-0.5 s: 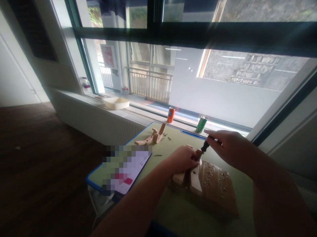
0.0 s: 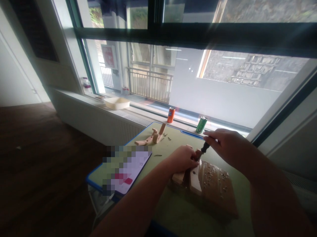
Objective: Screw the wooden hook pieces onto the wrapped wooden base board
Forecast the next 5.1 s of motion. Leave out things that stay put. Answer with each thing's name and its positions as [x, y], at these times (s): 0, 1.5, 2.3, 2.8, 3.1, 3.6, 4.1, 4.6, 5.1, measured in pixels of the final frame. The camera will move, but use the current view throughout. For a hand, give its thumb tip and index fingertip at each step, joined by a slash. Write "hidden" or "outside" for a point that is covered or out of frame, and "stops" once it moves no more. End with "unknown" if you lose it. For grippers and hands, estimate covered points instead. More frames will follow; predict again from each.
right hand: [207, 139]/[205, 138] [204, 138]/[210, 144] [204, 137]/[201, 135] [206, 141]/[202, 139] [206, 139]/[212, 145] [203, 141]/[212, 148] [208, 139]/[211, 145] [209, 140]/[205, 136] [207, 138]/[204, 136]

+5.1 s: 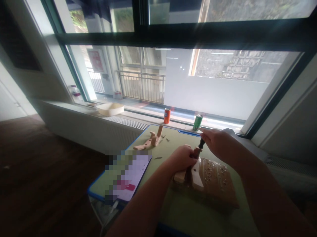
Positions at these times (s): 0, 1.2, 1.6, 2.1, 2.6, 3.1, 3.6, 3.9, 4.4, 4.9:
left hand: [197, 161]/[196, 162] [197, 161]/[197, 162] [199, 161]/[197, 163] [196, 161]/[198, 162] [190, 171]/[195, 166] [189, 170]/[194, 167] [194, 172]/[195, 165] [193, 164]/[195, 163] [190, 160]/[195, 164] [190, 168]/[197, 162]
right hand: [203, 137]/[201, 135] [205, 138]/[201, 138] [200, 139]/[199, 133] [203, 135]/[213, 142] [204, 135]/[199, 135] [205, 135]/[201, 136] [201, 136]/[202, 139] [202, 138]/[202, 136] [202, 137]/[196, 131] [201, 137]/[199, 137]

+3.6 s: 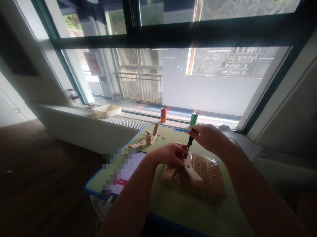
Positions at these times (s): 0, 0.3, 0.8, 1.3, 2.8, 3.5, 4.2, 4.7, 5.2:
left hand: [185, 166]/[187, 159] [184, 158]/[187, 158] [181, 154]/[186, 158] [181, 162]/[188, 157] [182, 166]/[187, 160] stops
right hand: [190, 131]/[193, 134] [191, 133]/[192, 131] [191, 132]/[186, 127] [190, 132]/[189, 133] [195, 132]/[198, 138] [188, 135]/[196, 139] [188, 136]/[189, 134] stops

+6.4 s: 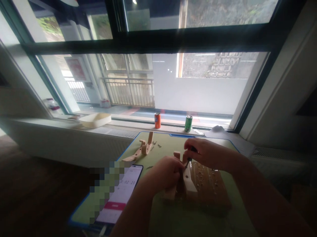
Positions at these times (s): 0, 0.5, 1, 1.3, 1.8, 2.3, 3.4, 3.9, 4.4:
black-handled screwdriver: [190, 157] [189, 151] [189, 153] [200, 146] [229, 138] [229, 155] [218, 152] [218, 152] [223, 173]
wooden hook piece: [188, 178] [192, 184] [188, 184] [189, 178] [189, 181] stops
metal screw: [150, 167] [150, 167] [150, 167] [150, 167] [150, 167] hidden hidden hidden [190, 156]
left hand: [177, 174]/[186, 177] [178, 180]/[191, 182] [179, 178]/[190, 182] [176, 170]/[184, 173] [141, 174]/[144, 171] unknown
right hand: [186, 153]/[187, 152] [182, 148]/[192, 151] [179, 145]/[195, 151] [198, 136]/[208, 148] [226, 143]/[226, 135] [228, 151]/[226, 156] [215, 151]/[215, 152] [216, 151]/[216, 152] [206, 180]/[206, 169]

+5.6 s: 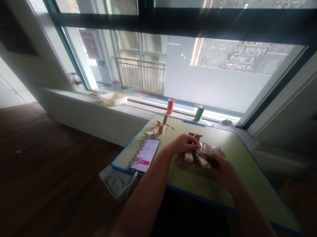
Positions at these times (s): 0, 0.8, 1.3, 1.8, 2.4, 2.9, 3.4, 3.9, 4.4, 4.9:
black-handled screwdriver: [211, 161] [212, 151] [213, 149] [210, 152] [215, 145] [204, 144] [216, 125] [202, 129] [203, 132] [201, 132]
left hand: [200, 148]/[200, 147] [200, 150]/[198, 150] [201, 154]/[200, 151] stops
right hand: [208, 165]/[202, 155] [210, 161]/[206, 149] [208, 157]/[206, 149] [205, 160]/[205, 149] [219, 150]/[213, 141] [206, 142]/[204, 138] [217, 132]/[211, 123] [204, 135]/[197, 121] [203, 133]/[196, 125] [202, 132]/[196, 125]

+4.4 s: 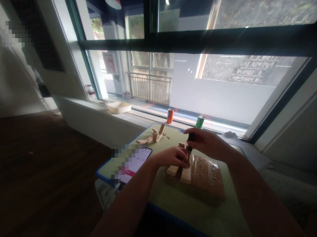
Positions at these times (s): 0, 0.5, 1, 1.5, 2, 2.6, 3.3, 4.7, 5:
black-handled screwdriver: [190, 143] [190, 144] [193, 146] [190, 145] [191, 142] [192, 144] [194, 146] [197, 140] [197, 139]
wooden hook piece: [186, 172] [187, 171] [187, 171] [187, 171] [187, 172] [187, 172] [187, 171] [191, 162] [192, 161]
left hand: [189, 169]/[191, 166] [189, 169]/[191, 167] [189, 168]/[192, 166] [189, 169]/[191, 166] [188, 169]/[190, 166] [188, 170]/[191, 166] [189, 168]/[191, 166] [192, 159]/[194, 156] [193, 159]/[194, 156]
right hand: [190, 144]/[184, 135] [190, 144]/[184, 135] [190, 140]/[190, 140] [191, 138]/[186, 133] [194, 137]/[187, 133] [196, 137]/[189, 133] [194, 139]/[193, 140] [197, 131]/[196, 128] [199, 132]/[197, 130]

